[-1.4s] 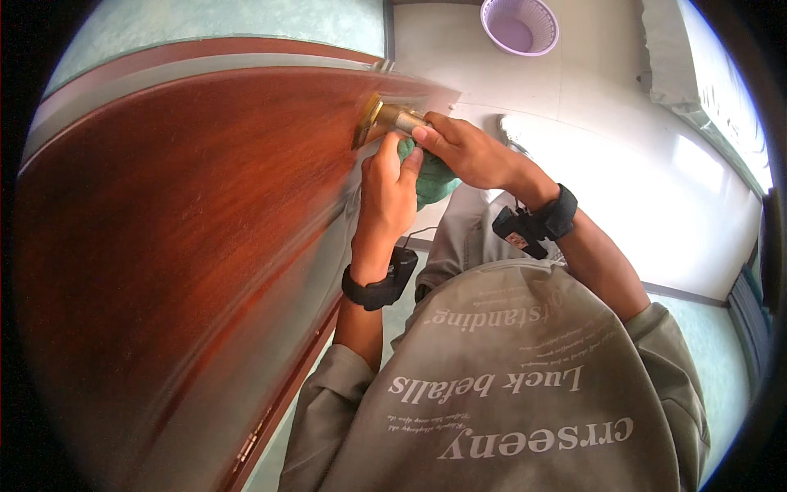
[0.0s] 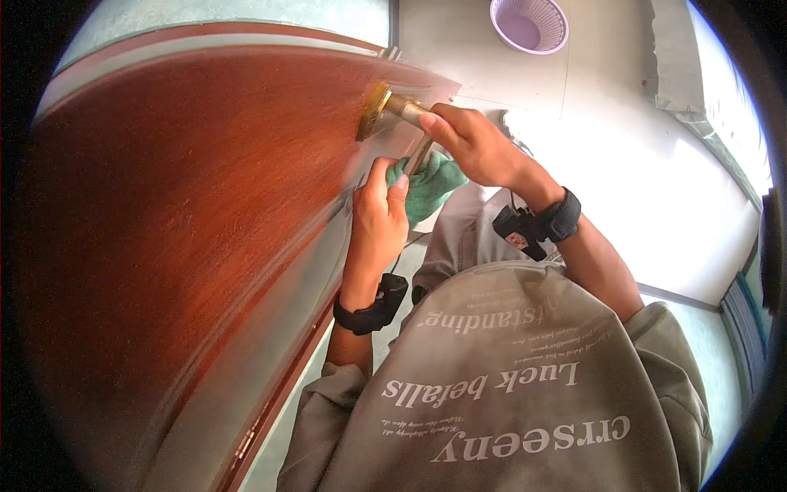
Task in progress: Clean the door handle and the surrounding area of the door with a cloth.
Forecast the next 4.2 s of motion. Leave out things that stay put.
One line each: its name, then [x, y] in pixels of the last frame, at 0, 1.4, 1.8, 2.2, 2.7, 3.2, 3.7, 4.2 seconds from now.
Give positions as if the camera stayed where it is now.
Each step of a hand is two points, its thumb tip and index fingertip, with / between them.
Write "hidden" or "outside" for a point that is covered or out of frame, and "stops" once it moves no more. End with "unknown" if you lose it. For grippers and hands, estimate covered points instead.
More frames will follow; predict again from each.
green cloth: [430, 187] [440, 173] [396, 236] [396, 266] [474, 289] [458, 221] [415, 144] [432, 146]
reddish-brown wooden door: [209, 221] [214, 211] [254, 253] stops
left hand: [402, 178]/[400, 164] [432, 155]/[423, 139] [366, 237]/[361, 231] [362, 297]/[353, 275] [478, 306]/[469, 273] [430, 254]/[441, 259] [396, 155]/[391, 159] [419, 160]/[417, 164]
right hand: [425, 118]/[434, 136] [427, 123]/[433, 142] [446, 159]/[452, 165] [440, 264]/[433, 232] [484, 294]/[464, 277] [460, 179]/[464, 160] [428, 105]/[446, 70] [434, 137]/[429, 115]

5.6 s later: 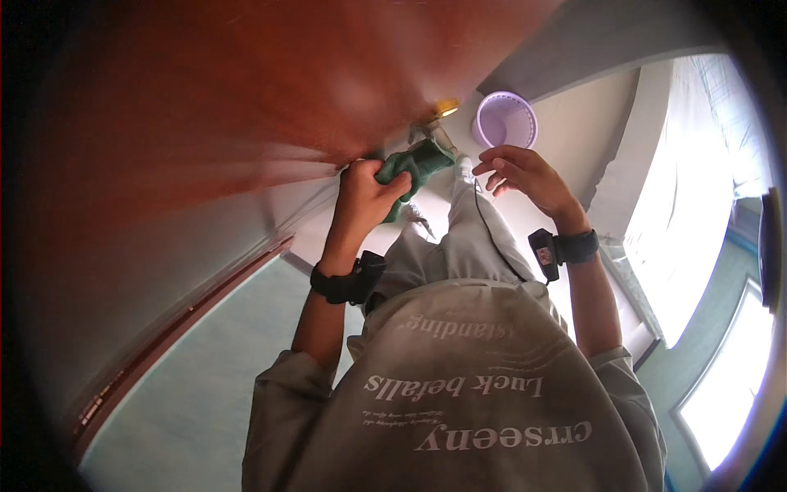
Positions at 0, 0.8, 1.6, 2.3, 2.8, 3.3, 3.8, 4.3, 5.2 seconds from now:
green cloth: [416, 167] [410, 197] [411, 198] [409, 239] [412, 242] [450, 161] [449, 192] [456, 200] [442, 190]
reddish-brown wooden door: [240, 129] [258, 135] [316, 128] [294, 135] [294, 135] [294, 135] [294, 135] [284, 123] [234, 151]
left hand: [407, 181]/[396, 186] [393, 201]/[390, 208] [388, 208]/[394, 204] [367, 272]/[395, 258] [380, 232]/[376, 225] [462, 193]/[448, 174] [449, 177]/[447, 194] [458, 185]/[453, 193] [433, 180]/[433, 185]
right hand: [497, 161]/[484, 160] [490, 164]/[477, 169] [476, 171]/[463, 176] [451, 260]/[424, 209] [450, 233]/[452, 233] [476, 133]/[483, 148] [484, 164]/[493, 161] [471, 181]/[475, 156] [464, 165]/[461, 163]

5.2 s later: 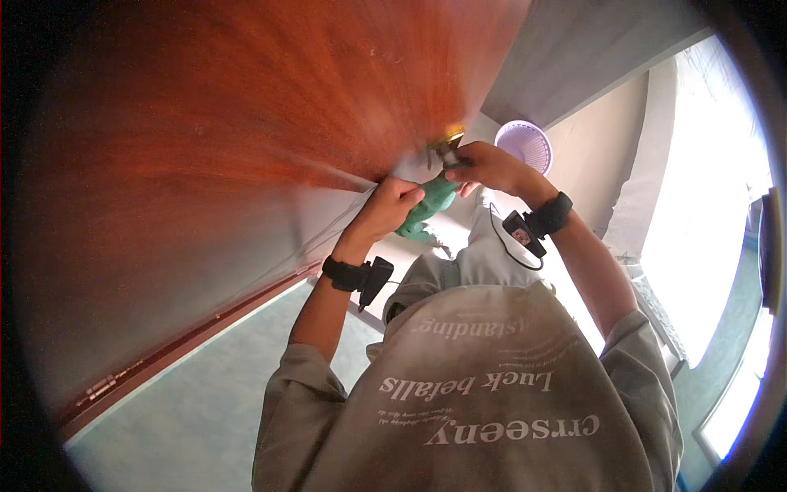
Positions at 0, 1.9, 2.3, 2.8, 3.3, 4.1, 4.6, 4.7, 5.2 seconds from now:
green cloth: [430, 202] [432, 199] [431, 204] [433, 195] [436, 203] [433, 211] [432, 203] [436, 201] [449, 190]
reddish-brown wooden door: [246, 160] [228, 143] [225, 148] [242, 133] [238, 132] [255, 119] [262, 142] [264, 147] [263, 161]
left hand: [422, 193]/[425, 200] [426, 189]/[414, 205] [435, 177]/[434, 188] [429, 186]/[429, 189] [432, 177]/[426, 185] [442, 174]/[428, 183] [421, 189]/[417, 192] [424, 188]/[416, 191] [444, 182]/[428, 188]
right hand: [445, 176]/[447, 177] [459, 182]/[436, 172] [453, 197]/[432, 175] [459, 185]/[435, 167] [453, 187]/[436, 171] outside/[411, 2] outside outside [523, 5]/outside

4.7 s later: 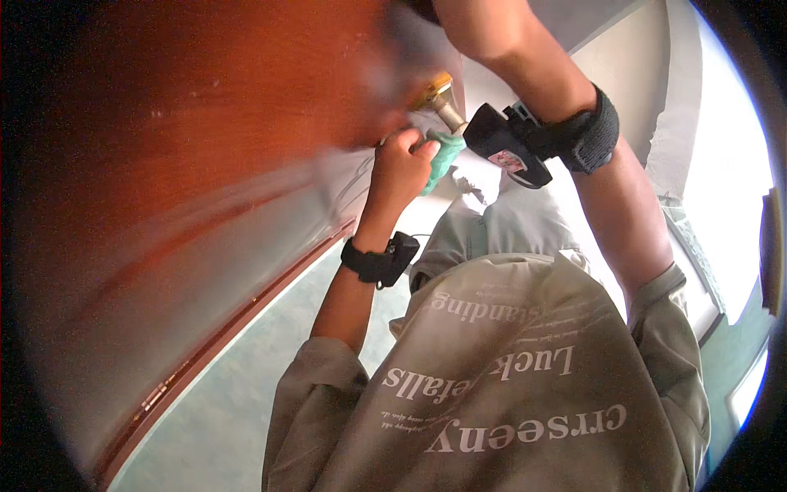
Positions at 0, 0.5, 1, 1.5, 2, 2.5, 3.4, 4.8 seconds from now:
green cloth: [443, 157] [453, 144] [448, 151] [469, 128] [471, 139] [472, 118] [460, 130] [413, 165]
reddish-brown wooden door: [219, 160] [223, 174] [247, 176] [245, 180] [254, 169] [242, 171] [245, 154] [250, 156]
left hand: [426, 145]/[419, 148] [446, 136]/[430, 145] [442, 147]/[425, 155] [465, 130]/[454, 132] [459, 137]/[444, 143] [472, 123]/[455, 128] [459, 137]/[445, 143] [488, 138]/[471, 120]

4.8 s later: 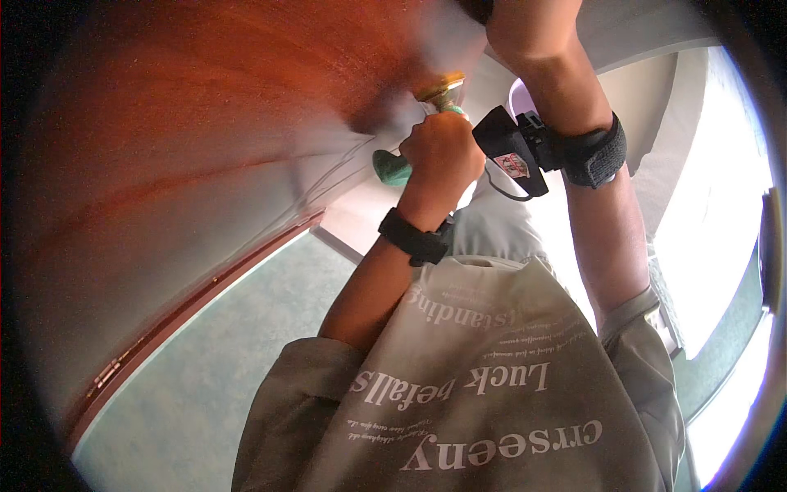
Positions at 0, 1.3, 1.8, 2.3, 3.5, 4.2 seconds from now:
green cloth: [393, 167] [458, 131] [455, 123] stops
reddish-brown wooden door: [234, 135] [234, 140] [243, 136] [238, 148] [240, 150] [245, 142]
left hand: [474, 151]/[460, 131] [460, 132]/[439, 136] stops

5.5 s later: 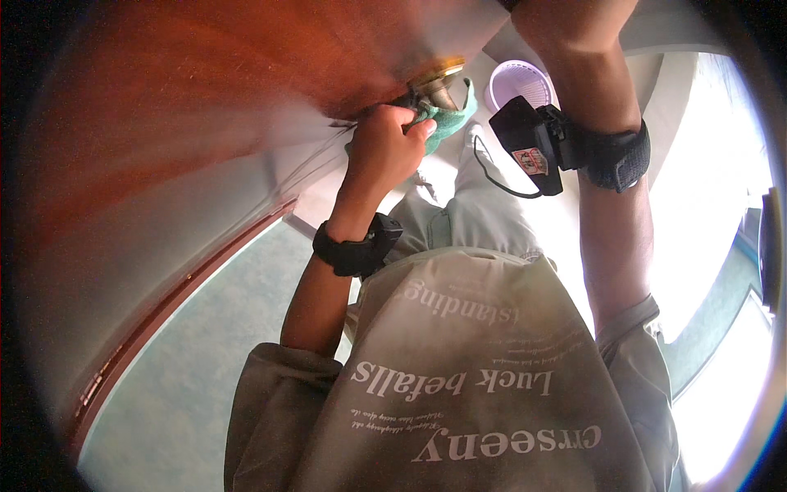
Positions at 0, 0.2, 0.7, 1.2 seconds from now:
green cloth: [443, 122] [448, 116] [411, 142] [439, 116]
reddish-brown wooden door: [228, 123] [224, 127] [228, 119] [215, 100]
left hand: [438, 125]/[413, 137] [460, 124]/[428, 125] [395, 153]/[386, 139] [438, 126]/[409, 124]
right hand: outside outside outside [475, 122]/[467, 127]

